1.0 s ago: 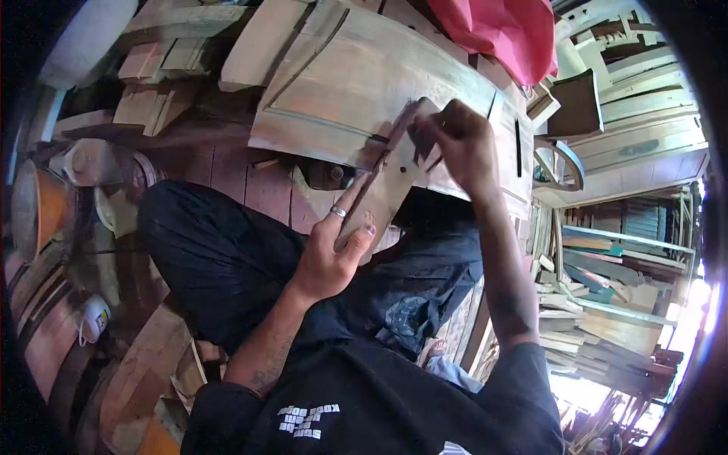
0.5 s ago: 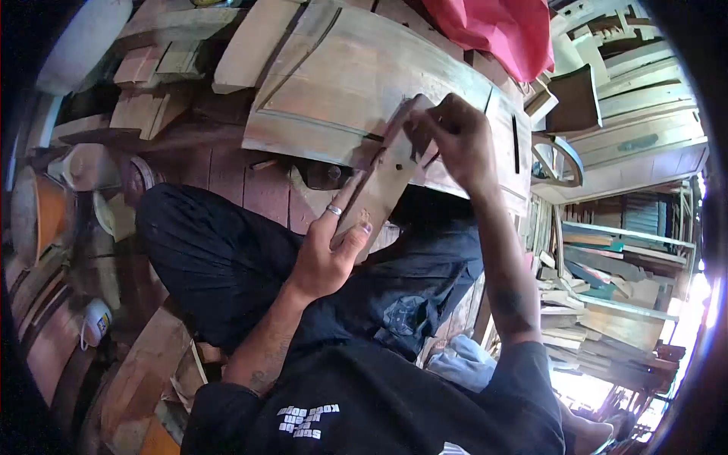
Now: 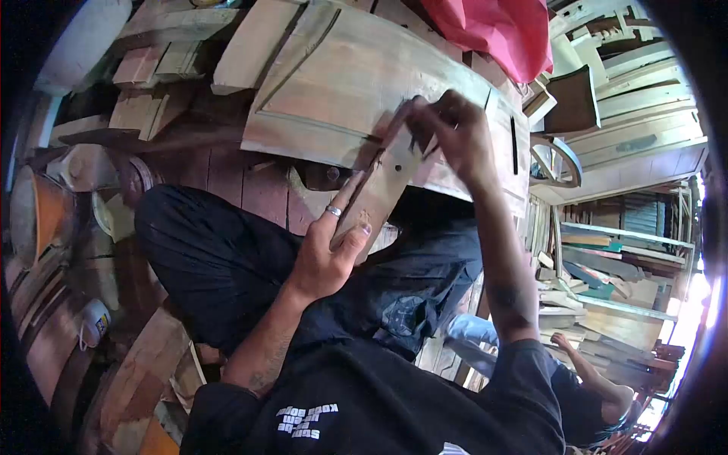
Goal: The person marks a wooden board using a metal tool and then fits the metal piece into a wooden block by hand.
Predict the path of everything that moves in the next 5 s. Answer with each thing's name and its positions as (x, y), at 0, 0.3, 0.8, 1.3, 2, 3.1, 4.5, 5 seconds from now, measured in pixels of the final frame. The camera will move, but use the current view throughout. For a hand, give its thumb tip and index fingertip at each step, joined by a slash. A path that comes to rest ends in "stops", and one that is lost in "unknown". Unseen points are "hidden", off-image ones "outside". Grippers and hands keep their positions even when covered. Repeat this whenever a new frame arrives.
small folded piece of sandpaper: (420, 131) (415, 140) (415, 141) (412, 145) (426, 127) (415, 142) (416, 142) (410, 152)
right hand: (420, 104)/(430, 114) (409, 113)/(423, 122) (408, 114)/(421, 123) (409, 121)/(421, 130) (423, 104)/(432, 111) (412, 121)/(423, 126) (415, 119)/(429, 130) (415, 129)/(426, 137)

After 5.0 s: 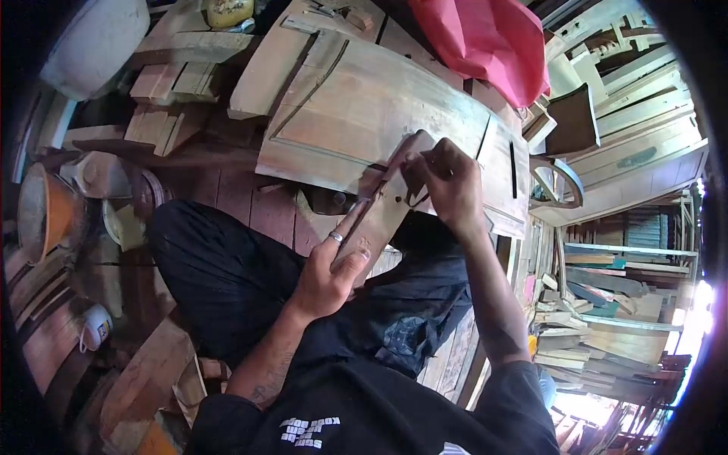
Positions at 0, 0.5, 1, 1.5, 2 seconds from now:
small folded piece of sandpaper: (413, 179) (415, 172) (424, 163) (432, 154) (432, 155)
right hand: (417, 157)/(428, 164) (414, 149)/(427, 158) (423, 140)/(433, 150) (430, 131)/(440, 140) (428, 130)/(440, 142)

